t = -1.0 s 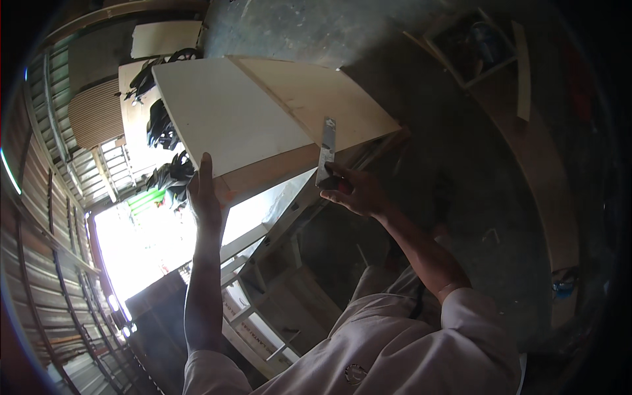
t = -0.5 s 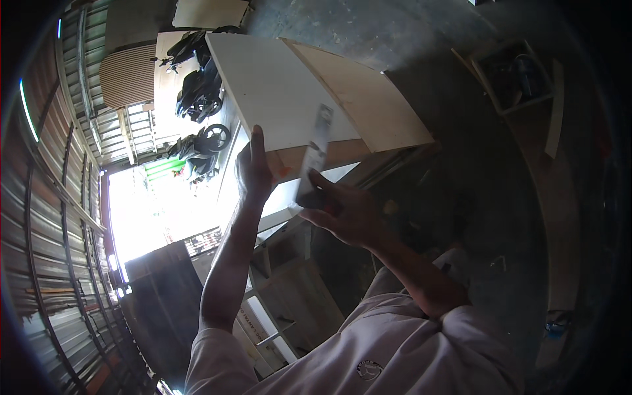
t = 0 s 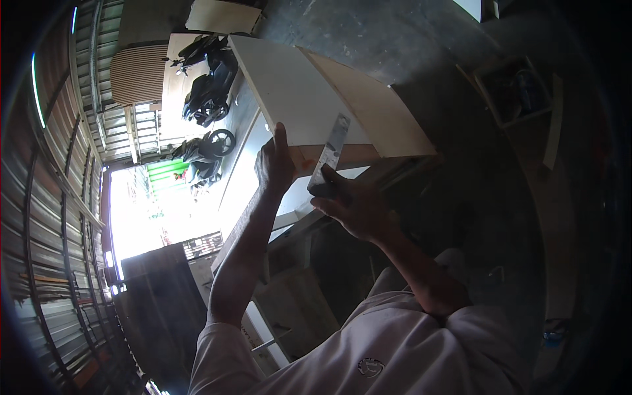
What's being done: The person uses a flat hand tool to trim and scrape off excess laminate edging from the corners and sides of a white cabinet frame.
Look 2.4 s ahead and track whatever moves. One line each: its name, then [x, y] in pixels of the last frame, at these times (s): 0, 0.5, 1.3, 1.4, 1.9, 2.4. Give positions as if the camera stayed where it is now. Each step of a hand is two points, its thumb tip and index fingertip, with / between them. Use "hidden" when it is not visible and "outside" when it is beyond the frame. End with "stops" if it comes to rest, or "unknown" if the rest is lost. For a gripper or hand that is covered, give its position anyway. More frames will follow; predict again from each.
flat metal scraper blade: [330, 155] [322, 153] [333, 159] [337, 161] [506, 195] [462, 230]
left hand: [307, 154]/[280, 121] [297, 152]/[274, 120] [295, 146]/[275, 118] [295, 142]/[278, 116] [288, 187]/[267, 170] [317, 237]/[294, 217]
right hand: [315, 205]/[325, 168] [307, 202]/[316, 164] [315, 195]/[325, 165] [327, 200]/[337, 168] [480, 204]/[494, 192] [456, 234]/[468, 229]

